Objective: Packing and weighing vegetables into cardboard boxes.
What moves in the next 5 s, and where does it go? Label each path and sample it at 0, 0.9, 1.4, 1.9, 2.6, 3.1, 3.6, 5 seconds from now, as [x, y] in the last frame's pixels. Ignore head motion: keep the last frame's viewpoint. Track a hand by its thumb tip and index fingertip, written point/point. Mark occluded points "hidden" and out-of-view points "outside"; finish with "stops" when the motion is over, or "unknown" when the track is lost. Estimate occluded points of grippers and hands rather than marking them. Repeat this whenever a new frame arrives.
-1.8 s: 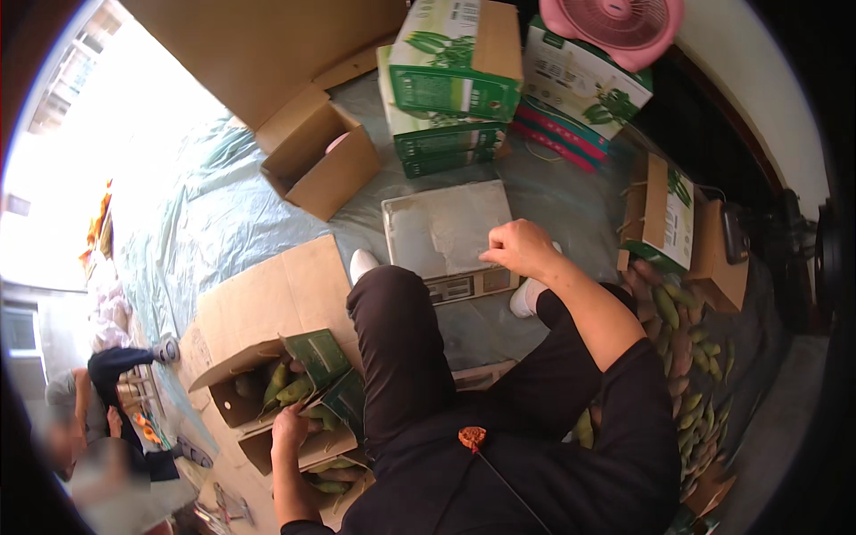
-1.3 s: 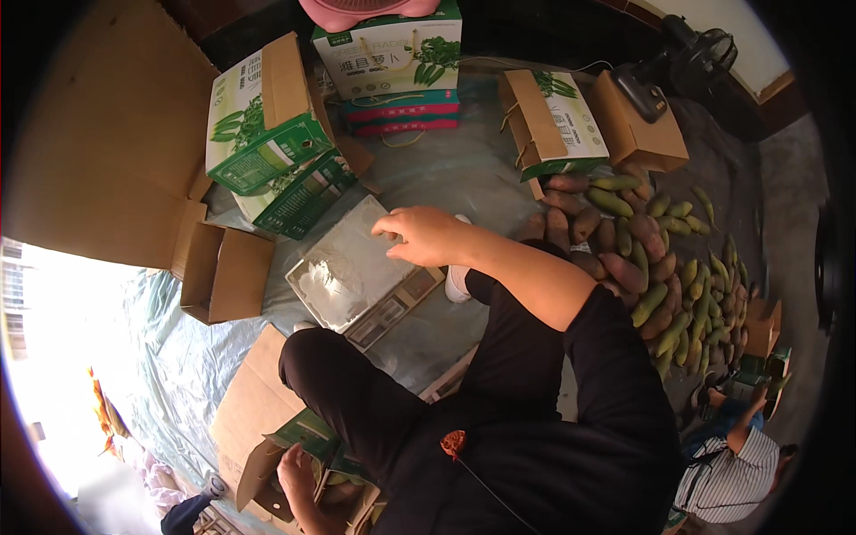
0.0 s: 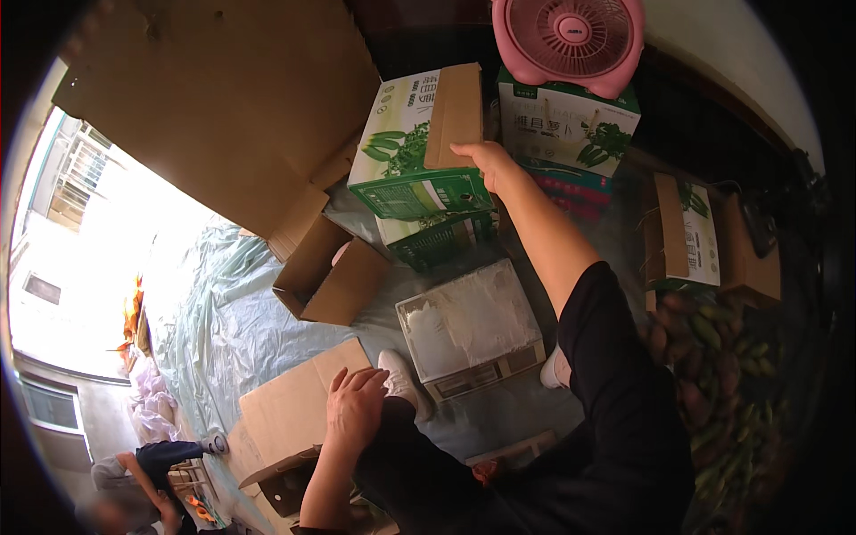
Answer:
green and white cardboard box with yellow handles: [417, 140] [444, 288] [467, 314] [460, 313] [448, 307] [441, 305] [443, 312] [468, 324]
long green radish: hidden hidden hidden hidden [635, 477] [637, 482] [636, 485] [683, 322]
left hand: [384, 392]/[386, 373] [407, 401]/[399, 371] [432, 388]/[432, 354] [430, 368]/[427, 354] [427, 364]/[422, 355] [419, 361]/[414, 352] [415, 368]/[411, 356] [440, 380]/[443, 379]
right hand: [453, 145]/[460, 148] [535, 335]/[523, 323] [546, 335]/[530, 320] [627, 358]/[627, 347] [591, 453]/[592, 449] [626, 470]/[629, 465] [623, 471]/[627, 461] [714, 344]/[730, 314]

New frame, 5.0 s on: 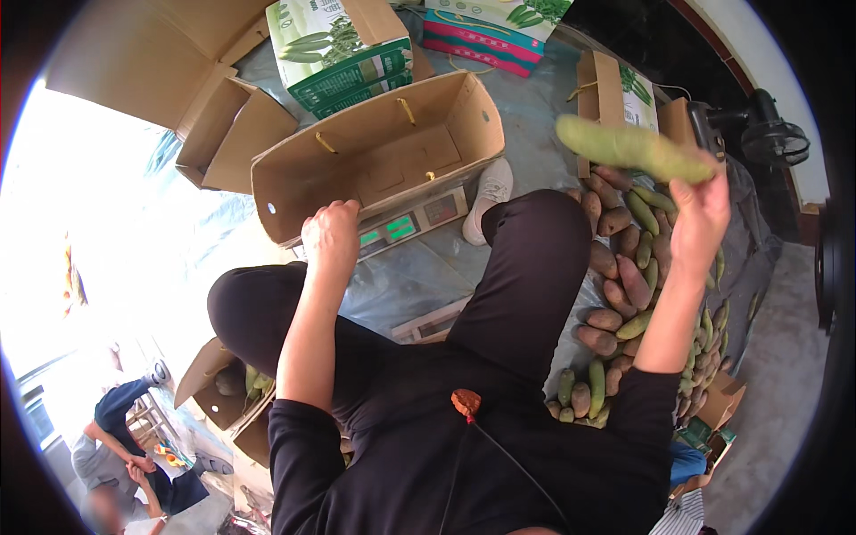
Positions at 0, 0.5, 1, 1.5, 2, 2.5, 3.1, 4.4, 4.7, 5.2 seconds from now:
green and white cardboard box with yellow handles: [377, 158] [362, 165] [371, 145] [374, 157] [367, 148] [356, 146] [353, 154] [350, 162] [362, 149] [364, 155]
long green radish: [631, 147] [366, 152] hidden hidden hidden hidden hidden [369, 162] stops
brown sweet potato: [580, 399] [580, 399] [580, 399] [580, 399] [580, 399] [582, 405] [570, 403] [416, 122] hidden hidden
left hand: [346, 220]/[350, 219] [347, 220]/[352, 218] [341, 215]/[339, 207] [336, 205]/[328, 193] [333, 201]/[325, 185] [324, 203]/[315, 189] [322, 213]/[313, 200] [339, 227]/[339, 219] [334, 219]/[333, 208] [332, 213]/[325, 200]
right hand: [672, 178]/[688, 151] [369, 151]/[369, 124] [370, 183]/[366, 177] [591, 181]/[590, 160] [542, 376]/[544, 378] [576, 387]/[578, 381] [572, 396]/[577, 388] [425, 128]/[429, 80] [385, 165]/[390, 150] [510, 114]/[509, 87]

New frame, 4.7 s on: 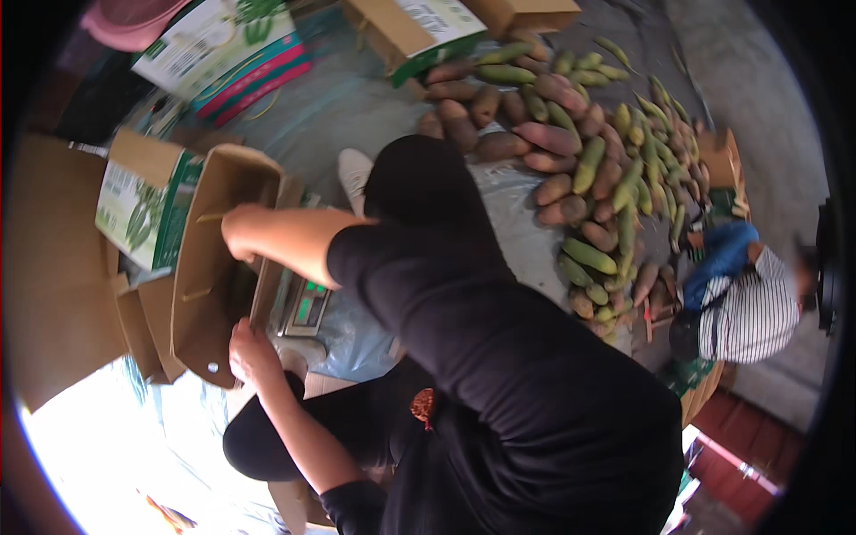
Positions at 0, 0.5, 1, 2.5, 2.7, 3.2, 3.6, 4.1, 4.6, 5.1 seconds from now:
reddish-brown sweet potato: [562, 211] [562, 209] [563, 206] [483, 207] [471, 176] [471, 176] [487, 162] [286, 81] [232, 319] hidden
left hand: [257, 330]/[249, 323] [253, 327]/[240, 322] [243, 337]/[235, 333] [251, 330]/[245, 328] [250, 339]/[245, 338] [265, 335]/[262, 329] [264, 334]/[261, 329] [261, 330]/[262, 326] [262, 329]/[259, 326] [258, 329]/[249, 327]
right hand: [251, 260]/[247, 244] [262, 152]/[248, 129] [535, 210]/[540, 202] [494, 232]/[517, 215] [492, 213]/[494, 173] [474, 181]/[469, 152] [470, 174]/[479, 150] [279, 117]/[253, 47] [245, 328]/[223, 307] [208, 238]/[182, 214]

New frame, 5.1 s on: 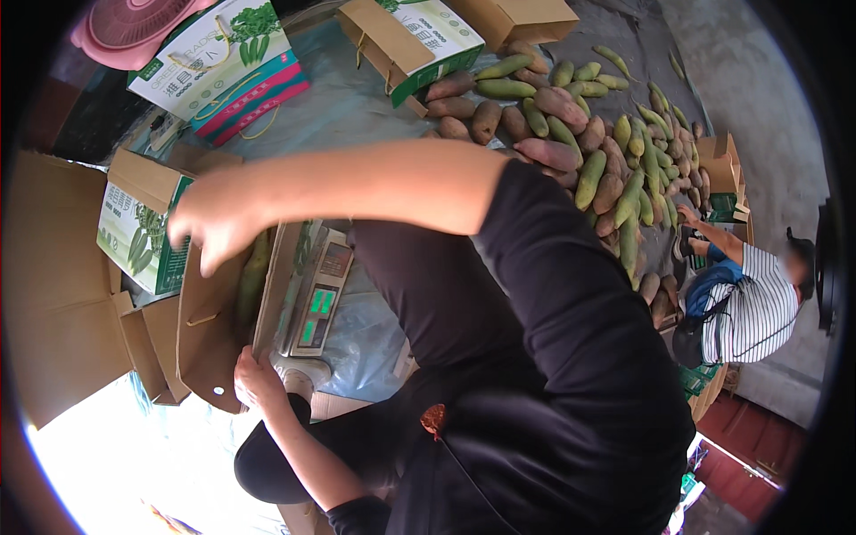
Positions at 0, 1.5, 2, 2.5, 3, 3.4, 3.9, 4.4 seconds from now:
green and white cardboard box with yellow handles: [230, 305] [242, 281] [240, 282] [237, 287] [238, 304] [238, 310] [244, 278] [244, 284]
dark brown sweet potato: hidden [512, 174] [506, 181] [472, 143] [217, 221] [246, 305] stops
left hand: [263, 354]/[254, 351] [260, 360]/[257, 357] [262, 360]/[261, 357] [269, 355]/[268, 351] [267, 354]/[268, 349] [266, 351]/[263, 344] [269, 340]/[257, 331] [259, 356]/[238, 338]
right hand: [210, 271]/[183, 245] [503, 174]/[498, 166] [505, 179]/[493, 172] [472, 160]/[477, 127] [219, 261]/[174, 211] [211, 315]/[170, 279] [490, 178]/[489, 167] [507, 252]/[513, 244]

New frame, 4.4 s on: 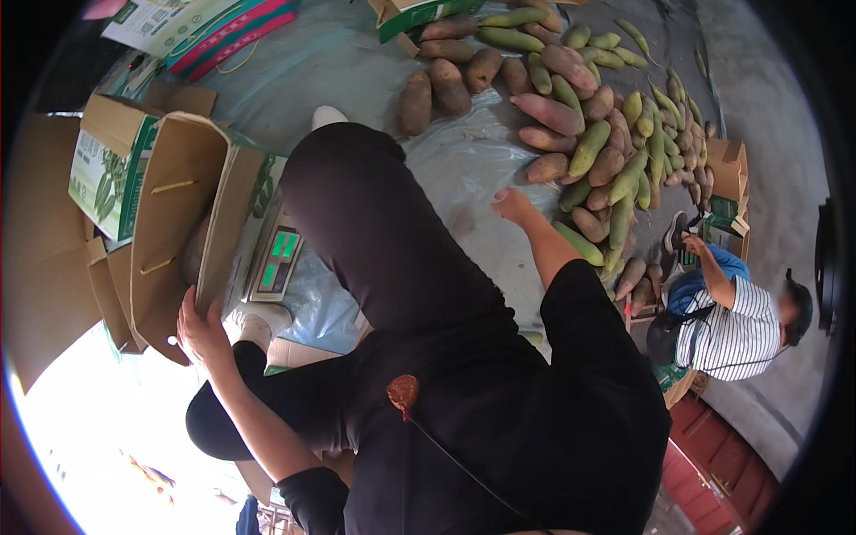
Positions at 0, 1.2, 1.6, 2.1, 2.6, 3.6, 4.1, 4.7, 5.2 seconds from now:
green and white cardboard box with yellow handles: [201, 227] [208, 211] [189, 229] [186, 234] [184, 250] [192, 236] [198, 226] [192, 235] [196, 227]
tan sweet potato: [546, 169] [565, 173] [501, 173] [374, 31] [192, 171] [209, 174] stops
left hand: [213, 304]/[193, 285] [219, 300]/[199, 281] [216, 308]/[193, 290] [216, 318]/[195, 304] [219, 315]/[197, 301] [207, 315]/[188, 304] [202, 317]/[186, 305] [196, 322]/[179, 311] [203, 321]/[186, 310]
right hand: [489, 209]/[497, 202] [544, 171]/[547, 175] [504, 179]/[504, 183] [385, 51]/[378, 36] [160, 212]/[180, 208] [486, 183]/[488, 182] [481, 219]/[483, 218] [544, 178]/[549, 180] [588, 156]/[584, 158]

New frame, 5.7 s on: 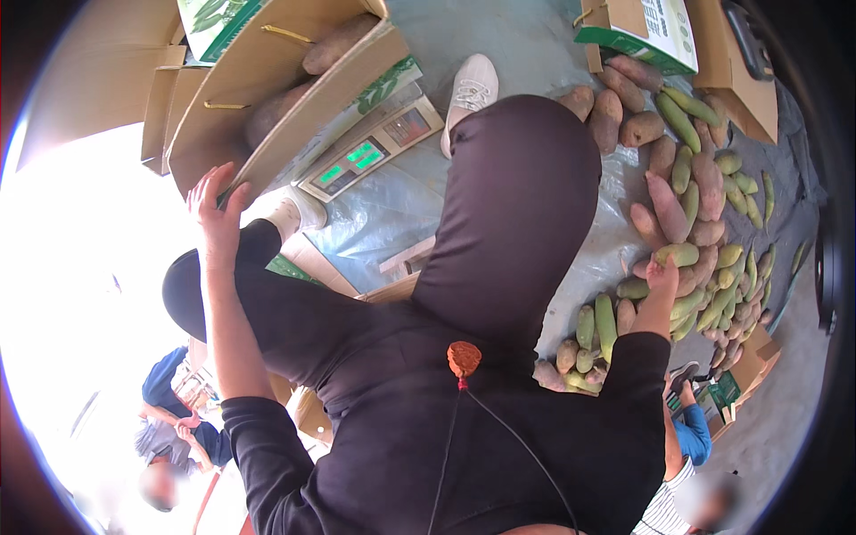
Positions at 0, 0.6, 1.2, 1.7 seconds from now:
green and white cardboard box with yellow handles: [281, 91] [274, 87] [256, 110] [262, 110]
thick green radish: [675, 255] [656, 172] [243, 98] [262, 150]
left hand: [238, 187]/[227, 167] [252, 188]/[244, 170] [251, 193]/[241, 174] [226, 189]/[213, 174]
right hand: [672, 252]/[663, 253] [649, 219]/[641, 201] [328, 59]/[314, 46] outside

